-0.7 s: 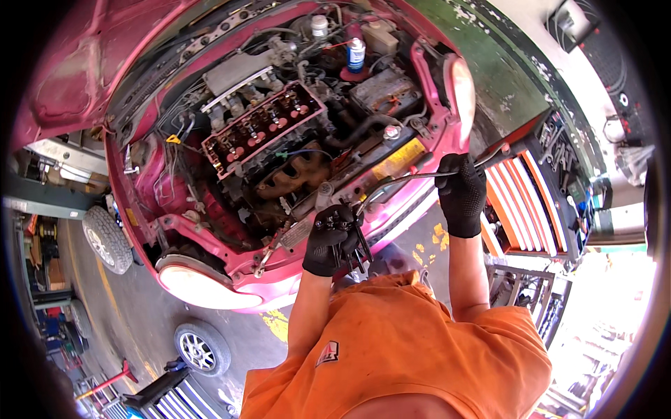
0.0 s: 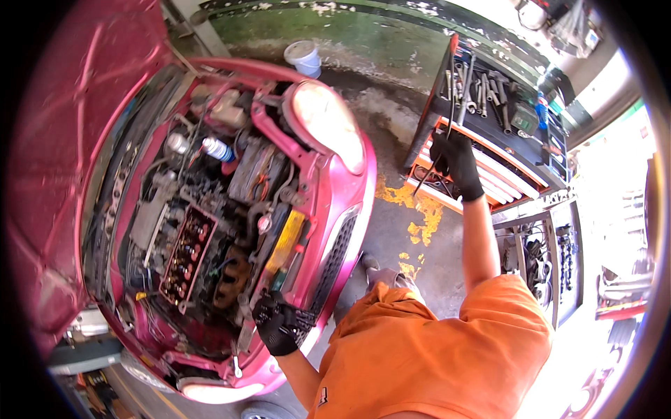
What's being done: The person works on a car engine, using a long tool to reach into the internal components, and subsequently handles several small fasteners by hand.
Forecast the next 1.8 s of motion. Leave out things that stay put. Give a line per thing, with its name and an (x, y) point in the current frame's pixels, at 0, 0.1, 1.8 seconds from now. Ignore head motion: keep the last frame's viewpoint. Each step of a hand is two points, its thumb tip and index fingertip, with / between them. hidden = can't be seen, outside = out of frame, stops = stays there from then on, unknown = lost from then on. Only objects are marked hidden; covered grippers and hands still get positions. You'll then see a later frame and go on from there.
bunch of dark engine bolts: (286, 317) (291, 316) (519, 348)
left hand: (279, 315)/(269, 303) (286, 314)/(276, 300) (517, 351)/(525, 346)
right hand: (436, 136)/(436, 151) (449, 116)/(450, 128) (508, 353)/(506, 347)

